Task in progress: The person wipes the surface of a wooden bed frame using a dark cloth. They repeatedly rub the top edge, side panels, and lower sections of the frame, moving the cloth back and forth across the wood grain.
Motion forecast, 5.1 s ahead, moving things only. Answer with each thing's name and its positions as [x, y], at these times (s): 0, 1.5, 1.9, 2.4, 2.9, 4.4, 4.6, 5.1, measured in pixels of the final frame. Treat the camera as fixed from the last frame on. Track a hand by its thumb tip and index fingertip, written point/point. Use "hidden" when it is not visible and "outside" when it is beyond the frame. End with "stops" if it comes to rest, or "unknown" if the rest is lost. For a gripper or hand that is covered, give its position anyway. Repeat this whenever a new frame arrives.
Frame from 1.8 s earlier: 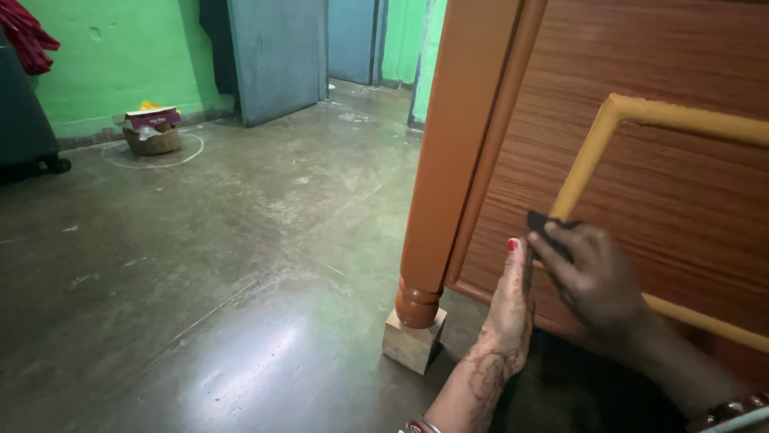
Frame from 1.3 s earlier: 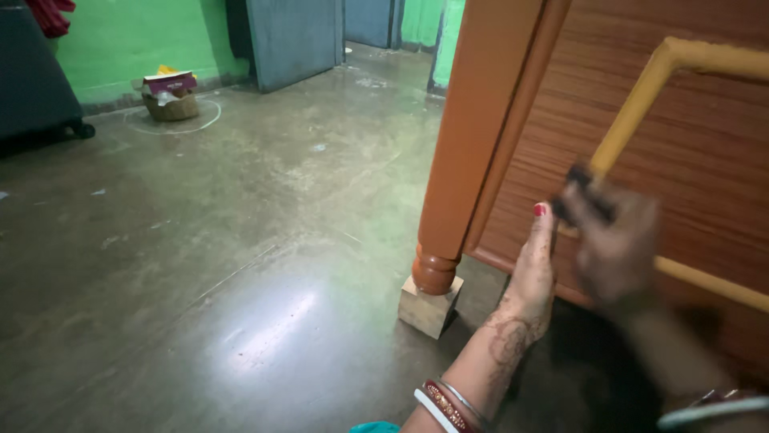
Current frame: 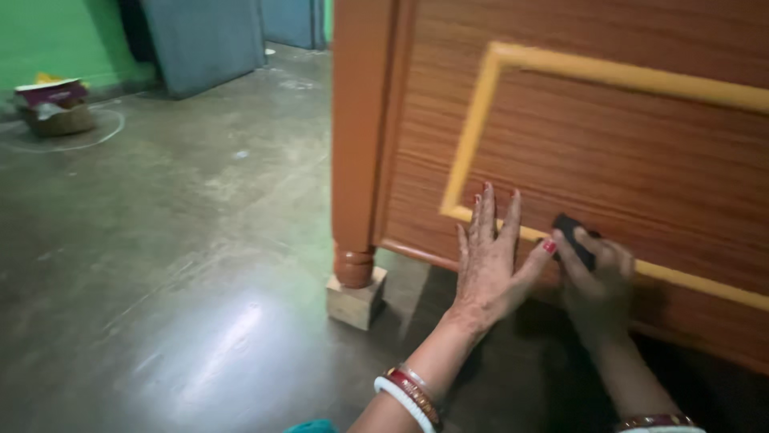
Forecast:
small dark cloth: [573, 238] [743, 289] outside [711, 282] [619, 257] [530, 29] [645, 77] outside
left hand: [552, 249]/[512, 189] [623, 279]/[614, 193] [621, 279]/[615, 192] [618, 279]/[620, 194] [466, 221]/[438, 179] [513, 97]/[478, 64] [543, 115]/[513, 44] [524, 110]/[525, 54]
right hand: [564, 257]/[559, 237] [733, 288]/[755, 280] outside [719, 290]/[731, 280] [614, 272]/[624, 259] [527, 67]/[520, 28] [655, 92]/[643, 69] outside

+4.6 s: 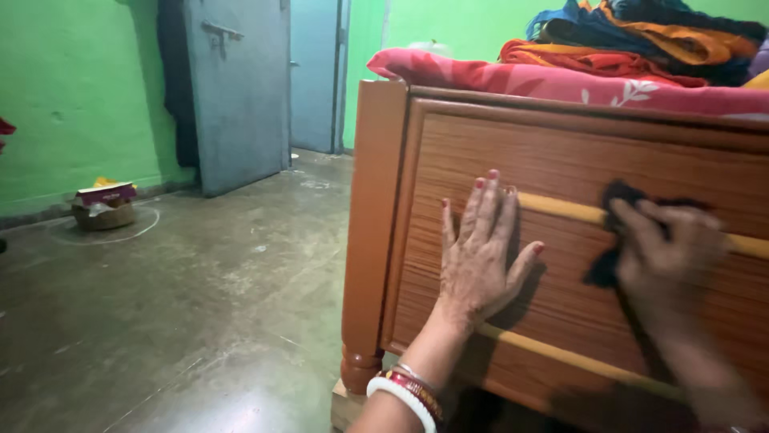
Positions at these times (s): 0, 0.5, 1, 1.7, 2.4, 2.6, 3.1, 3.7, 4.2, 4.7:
small dark cloth: [622, 216] [494, 128] [661, 151] [744, 132] outside outside outside outside [756, 117] [619, 126]
left hand: [538, 247]/[507, 191] [522, 239]/[519, 195] [522, 233]/[518, 191] [604, 99]/[549, 67] [596, 95]/[551, 93] [601, 102]/[555, 85] [589, 95]/[553, 98] [585, 89]/[556, 91] [587, 94]/[556, 91] [643, 172]/[617, 92]
right hand: [633, 228]/[619, 211] [506, 150]/[491, 121] [676, 187]/[655, 150] [539, 85]/[552, 64] outside [727, 94]/[729, 120] [601, 89]/[608, 93] outside [592, 81]/[601, 90] [633, 28]/[632, 60]

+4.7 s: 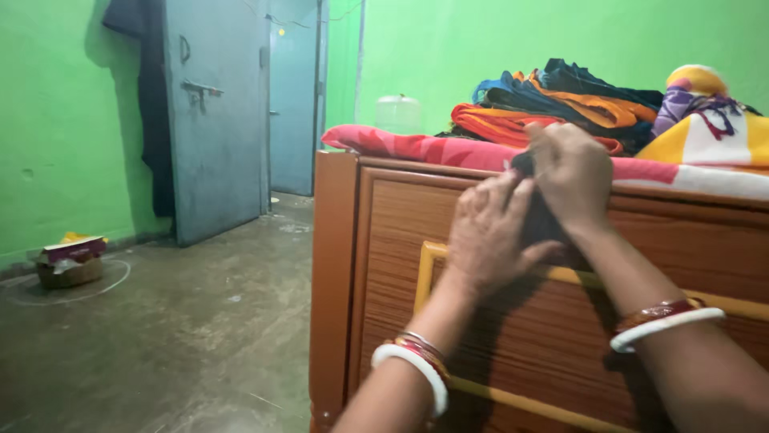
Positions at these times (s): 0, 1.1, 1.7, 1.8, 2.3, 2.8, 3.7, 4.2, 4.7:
small dark cloth: [533, 198] hidden [686, 184] [738, 188] [542, 152] [716, 182] [634, 178] [599, 158] [455, 147]
left hand: [552, 238]/[525, 175] [530, 184]/[498, 125] [523, 176]/[493, 123] [525, 175]/[493, 123] [523, 180]/[488, 124] [520, 177]/[489, 124] [515, 184]/[491, 133] [447, 180]/[423, 152] [423, 168]/[413, 155]
right hand: [532, 126]/[539, 146] [514, 185]/[520, 170] [701, 200]/[718, 210] [745, 210]/[743, 212] [491, 172]/[494, 159] [698, 198]/[701, 201] [645, 192]/[643, 187] [555, 176]/[558, 174] [414, 168]/[411, 145]

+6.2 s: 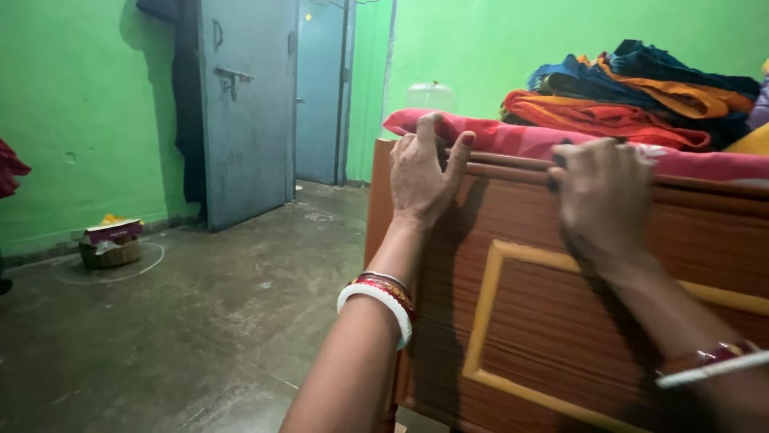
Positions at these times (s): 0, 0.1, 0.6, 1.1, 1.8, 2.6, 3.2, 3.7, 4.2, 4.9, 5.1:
small dark cloth: [562, 162] [518, 162] [488, 149] [564, 150] [548, 142] [529, 132] [661, 159] outside [515, 142] [498, 187] [470, 176]
left hand: [469, 137]/[440, 117] [471, 137]/[441, 115] [480, 140]/[451, 122] [496, 152]/[467, 142] [490, 147]/[469, 146] [496, 152]/[469, 142] [656, 203]/[611, 153] [646, 212]/[609, 149] [521, 250]/[477, 199] [496, 255]/[459, 204] [471, 250]/[428, 204]
right hand: [550, 168]/[560, 153] [510, 165]/[517, 148] [484, 162]/[489, 145] [548, 169]/[557, 152] [606, 183]/[616, 162] [481, 162]/[480, 134] [652, 191]/[662, 172] [732, 208]/[752, 161] [501, 193]/[486, 144] [476, 236]/[469, 192] [440, 219]/[440, 175]

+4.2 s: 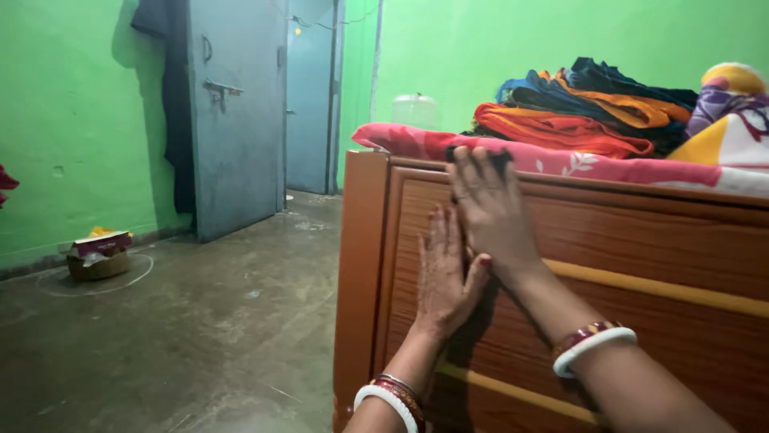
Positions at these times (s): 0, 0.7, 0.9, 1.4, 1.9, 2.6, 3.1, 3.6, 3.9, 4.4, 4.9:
small dark cloth: [479, 159] [466, 200] [441, 190] [514, 229] [698, 266] outside [667, 249] outside [745, 270] [733, 246] [489, 205]
left hand: [489, 257]/[449, 211] [464, 262]/[433, 215] [442, 258]/[404, 217] [539, 289]/[503, 222] [625, 302]/[594, 231] [626, 304]/[593, 229] [621, 309]/[590, 227] [626, 302]/[593, 221] [624, 305]/[590, 224] [600, 311]/[574, 231] [489, 293]/[453, 239]
right hand: [469, 205]/[453, 162] [448, 245]/[440, 205] [415, 230]/[414, 190] [486, 277]/[484, 231] [684, 299]/[680, 259] outside [651, 286]/[645, 239] [747, 303]/[763, 252] [728, 297]/[722, 253] [677, 265]/[714, 225] [465, 240]/[463, 200]

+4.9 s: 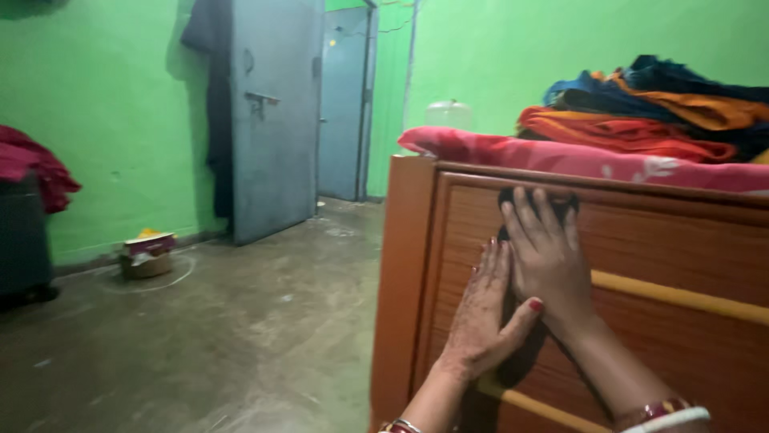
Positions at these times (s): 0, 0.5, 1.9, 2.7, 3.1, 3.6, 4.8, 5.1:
small dark cloth: [537, 207] [475, 281] [499, 271] [462, 307] [482, 297] [476, 344] [467, 354] [485, 279]
left hand: [537, 301]/[496, 243] [487, 347]/[454, 299] [455, 390]/[436, 343] [487, 393]/[456, 330] [517, 324]/[491, 276] [506, 363]/[492, 320] [499, 375]/[465, 335] [516, 296]/[488, 258]
right hand: [510, 244]/[508, 202] [468, 328]/[452, 284] [492, 308]/[474, 283] [470, 342]/[461, 318] [562, 263]/[560, 225] [570, 265]/[570, 220] [573, 255]/[567, 215] [571, 256]/[563, 218]

